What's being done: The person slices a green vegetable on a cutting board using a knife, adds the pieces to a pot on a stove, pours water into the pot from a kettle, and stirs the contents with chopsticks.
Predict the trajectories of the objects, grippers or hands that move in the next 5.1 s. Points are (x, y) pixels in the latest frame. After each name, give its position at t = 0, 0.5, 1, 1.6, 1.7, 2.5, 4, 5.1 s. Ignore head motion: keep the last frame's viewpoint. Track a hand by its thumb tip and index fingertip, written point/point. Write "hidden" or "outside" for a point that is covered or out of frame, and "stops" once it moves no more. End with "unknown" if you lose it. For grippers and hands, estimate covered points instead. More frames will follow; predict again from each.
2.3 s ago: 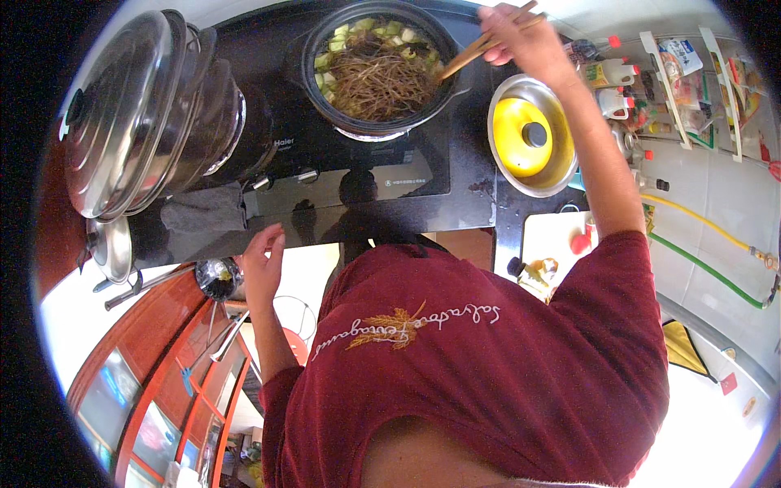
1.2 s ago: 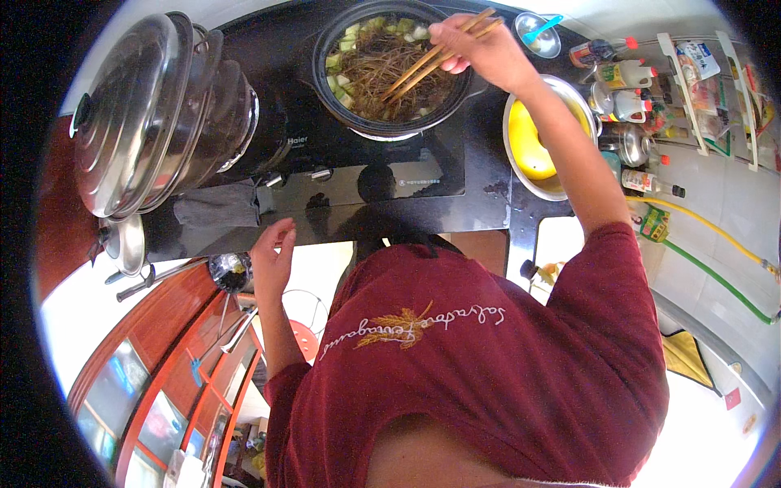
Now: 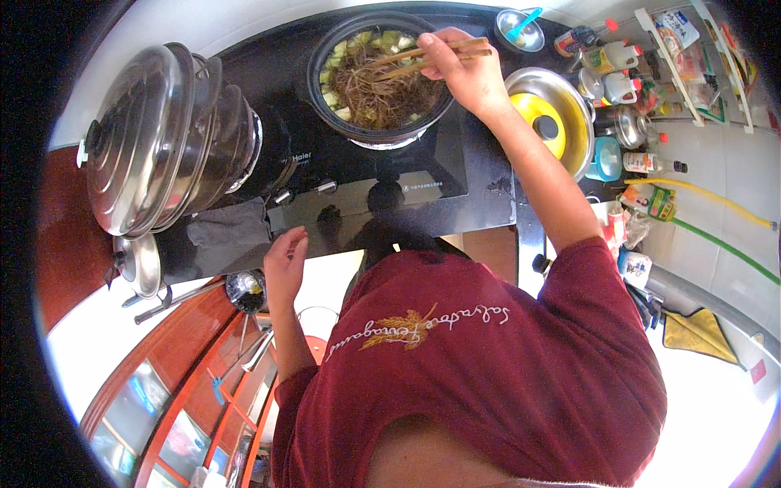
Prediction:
pair of wooden chopsticks: (432, 57) (451, 69) (441, 93) (451, 75) (441, 83) (413, 105) (444, 54) (433, 58)
left hand: (302, 242)/(300, 233) (303, 243)/(302, 232) (293, 246)/(292, 235) (282, 239)/(283, 229) (279, 240)/(279, 229) (280, 225)/(281, 216) (285, 232)/(285, 222) (281, 234)/(281, 224)
right hand: (422, 40)/(422, 48) (442, 52)/(445, 63) (431, 82)/(431, 84) (462, 51)/(457, 61) (442, 60)/(439, 68) (408, 99)/(410, 95) (430, 44)/(441, 48) (425, 42)/(429, 47)

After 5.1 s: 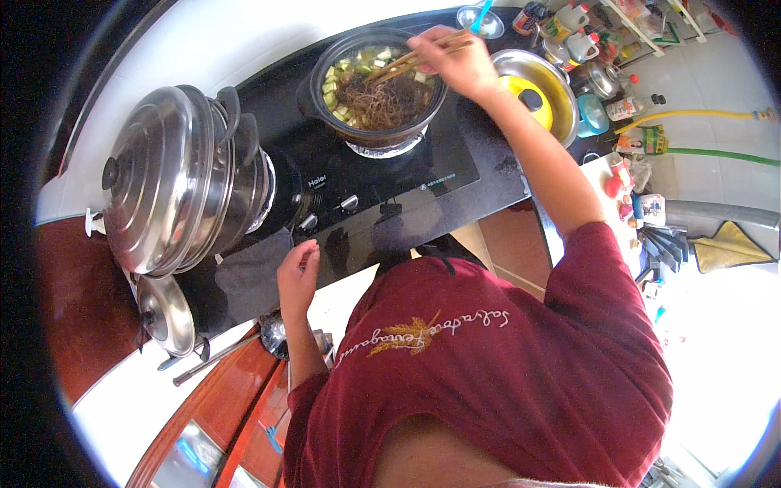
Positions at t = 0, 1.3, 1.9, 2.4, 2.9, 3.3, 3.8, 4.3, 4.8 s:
pair of wooden chopsticks: (417, 59) (520, 80) (575, 136) (570, 122) (548, 121) stops
left hand: (314, 253)/(312, 244) (333, 238)/(333, 228) (443, 224)/(444, 215) (504, 203)/(503, 193) (507, 191)/(508, 182) (473, 189)/(473, 180) (474, 196)/(472, 189) (488, 188)/(484, 180) (490, 182)/(484, 173)
right hand: (410, 43)/(414, 48) (558, 80)/(545, 82) (595, 150)/(577, 141) (579, 140)/(572, 135) (556, 179)/(552, 175) (612, 148)/(601, 152) (555, 78)/(554, 81) (555, 77)/(552, 82) (554, 87)/(549, 92)

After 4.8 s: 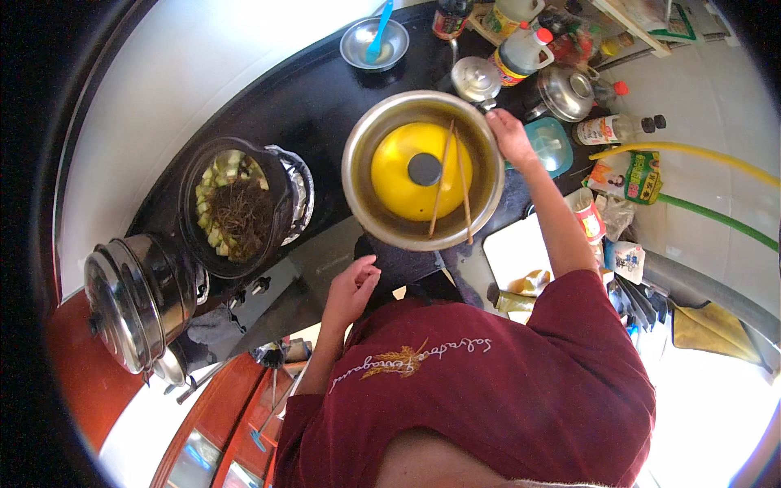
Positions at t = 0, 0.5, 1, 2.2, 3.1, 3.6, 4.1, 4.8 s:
small steel kettle with spout: (475, 82) (476, 99) (483, 71) (282, 164) (252, 155) (240, 146) (238, 144) (220, 175)
large steel basin with yellow lid inside: (423, 170) (427, 194) stops
left hand: (374, 275)/(372, 260) (362, 253)/(362, 256) (385, 255)/(387, 256) (321, 311)/(325, 305) (311, 310)/(316, 305) stops
right hand: (488, 115)/(484, 120) (500, 126)/(492, 135) (530, 77)/(524, 105) (283, 112)/(362, 95) (223, 120)/(311, 74) (212, 111)/(278, 66) (203, 117)/(273, 66) (182, 160)/(234, 98)

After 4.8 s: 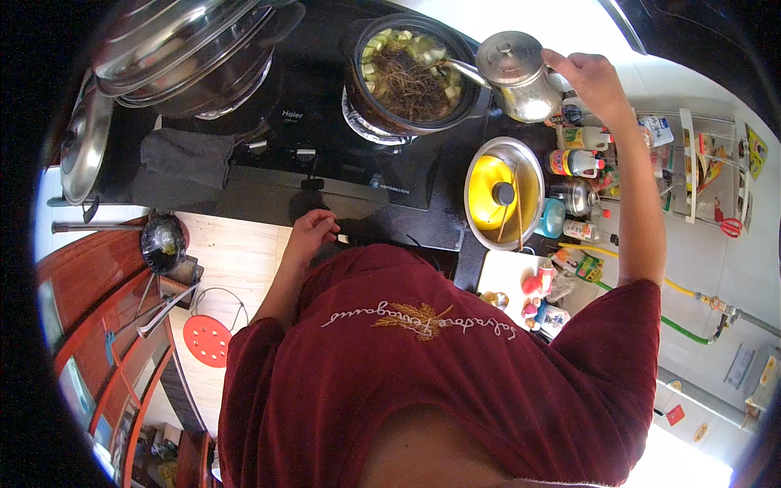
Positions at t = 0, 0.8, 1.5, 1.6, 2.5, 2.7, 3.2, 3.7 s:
small steel kettle with spout: (519, 76) (524, 84) (533, 95) (532, 97) (575, 157) (563, 165) (556, 158) (556, 159)
left hand: (330, 218)/(334, 216) (331, 218)/(334, 217) (332, 216)/(336, 215) (335, 214)/(339, 213) (363, 222)/(365, 222) (373, 223)/(372, 223) (380, 222)/(379, 222) (374, 216)/(373, 217)
right hand: (546, 56)/(570, 76) (550, 70)/(573, 92) (582, 79)/(577, 115) (580, 85)/(572, 120) (584, 176)/(567, 182) (569, 181)/(553, 188) (553, 174)/(540, 176) (546, 194)/(548, 193)

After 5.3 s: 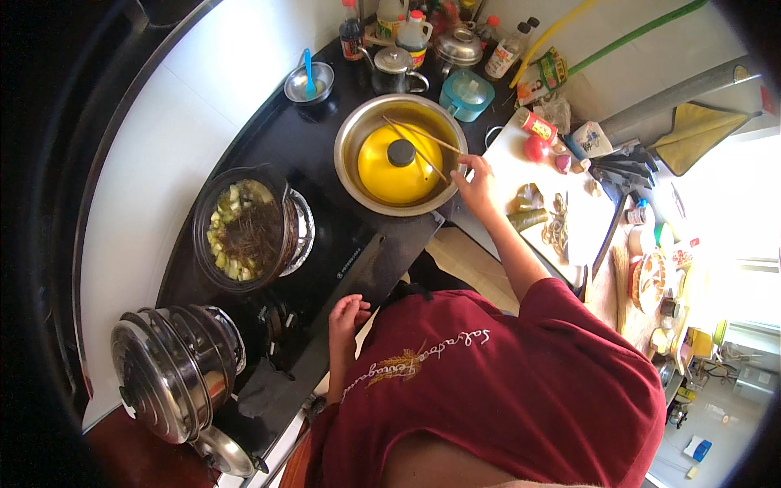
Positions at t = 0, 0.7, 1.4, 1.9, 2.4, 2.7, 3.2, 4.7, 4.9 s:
pair of wooden chopsticks: (426, 143) (417, 144) (368, 116) (276, 222) (249, 184) (267, 219) (264, 222) (252, 193) (265, 166)
left hand: (355, 301)/(360, 297) (355, 296)/(360, 292) (361, 293)/(367, 289) (356, 313)/(360, 308) (350, 314)/(354, 308) (352, 314)/(355, 309) (352, 313)/(356, 307) (347, 317)/(352, 311) (346, 318)/(351, 312)
right hand: (454, 174)/(462, 161) (436, 180)/(439, 134) (417, 128)/(423, 127) (280, 201)/(286, 189) (252, 160)/(261, 145) (277, 202)/(282, 192) (271, 199)/(276, 186) (259, 182)/(268, 168) (273, 158)/(282, 144)

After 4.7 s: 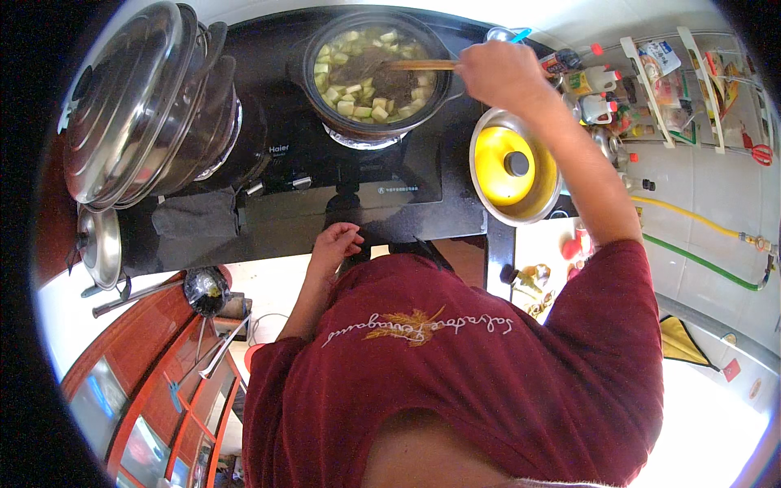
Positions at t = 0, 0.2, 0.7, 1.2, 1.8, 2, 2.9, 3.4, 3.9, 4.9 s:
pair of wooden chopsticks: (433, 65) (464, 63) (443, 83) (439, 66) (401, 80) (396, 83) (439, 82) (367, 67) (395, 44) (377, 73)
right hand: (462, 69)/(475, 70) (489, 72)/(500, 72) (464, 92)/(473, 94) (471, 76)/(482, 81) (428, 85)/(441, 89) (431, 82)/(442, 85) (472, 88)/(476, 87) (402, 69)/(414, 68) (431, 49)/(439, 46) (412, 74)/(427, 71)

